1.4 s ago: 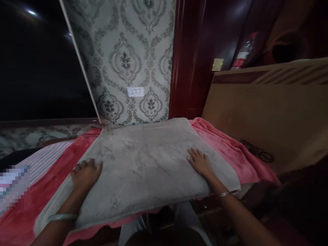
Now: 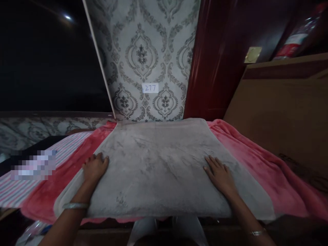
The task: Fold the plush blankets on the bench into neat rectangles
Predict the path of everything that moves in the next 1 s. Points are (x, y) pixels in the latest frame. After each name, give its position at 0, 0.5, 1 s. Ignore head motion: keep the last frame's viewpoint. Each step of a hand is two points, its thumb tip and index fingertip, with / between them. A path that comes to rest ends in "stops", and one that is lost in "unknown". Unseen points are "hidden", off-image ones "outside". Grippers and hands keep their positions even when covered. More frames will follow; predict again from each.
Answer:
left hand: (107, 156)/(102, 155) (106, 157)/(101, 155) (107, 149)/(105, 151)
right hand: (206, 167)/(205, 158) (205, 168)/(205, 159) (220, 152)/(223, 147)

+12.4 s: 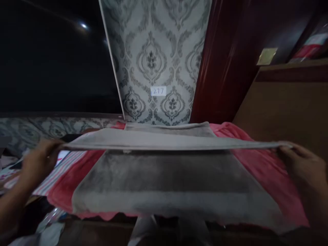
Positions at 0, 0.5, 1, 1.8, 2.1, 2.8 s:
gray plush blanket: (167, 141) (168, 164) stops
left hand: (64, 148)/(65, 146) (75, 192)/(78, 190) (91, 197)/(94, 187) (131, 194)/(137, 192) (142, 189)/(148, 183) (179, 172)/(183, 161)
right hand: (273, 143)/(276, 145) (267, 185)/(269, 187) (267, 192)/(263, 184) (181, 195)/(173, 193) (200, 188)/(196, 181) (206, 160)/(203, 150)

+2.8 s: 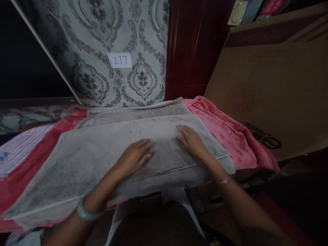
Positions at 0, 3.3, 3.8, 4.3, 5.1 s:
gray plush blanket: (131, 150) (137, 142) (137, 150) stops
right hand: (177, 137)/(175, 128) (193, 114)/(191, 115) (168, 125)/(168, 120) (186, 128)/(187, 122) unknown

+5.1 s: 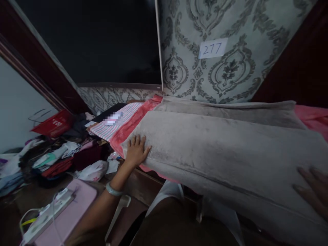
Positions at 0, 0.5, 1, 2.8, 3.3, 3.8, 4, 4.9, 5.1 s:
gray plush blanket: (215, 150) (215, 150) (215, 150) (215, 150) (201, 139) (232, 149) (236, 151) (237, 150) (239, 151)
left hand: (149, 147)/(144, 137) (146, 145)/(143, 137) (173, 126)/(171, 118) unknown

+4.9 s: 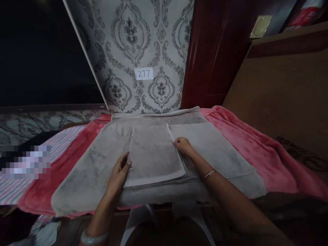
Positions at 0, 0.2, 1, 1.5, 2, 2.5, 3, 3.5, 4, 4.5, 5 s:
left hand: (130, 161)/(129, 152) (132, 161)/(129, 152) (135, 160)/(128, 150) (137, 164)/(134, 152) (140, 165)/(136, 152) (151, 175)/(153, 161) (160, 140)/(163, 134) (170, 132)/(170, 126) stops
right hand: (172, 143)/(175, 147) (175, 144)/(176, 146) (169, 134)/(167, 125) (171, 134)/(168, 127) (177, 152)/(175, 138) (162, 173)/(159, 155) (158, 173)/(152, 158) (159, 172)/(153, 157) (184, 134)/(178, 128) (208, 125)/(203, 122) (211, 127)/(212, 129)

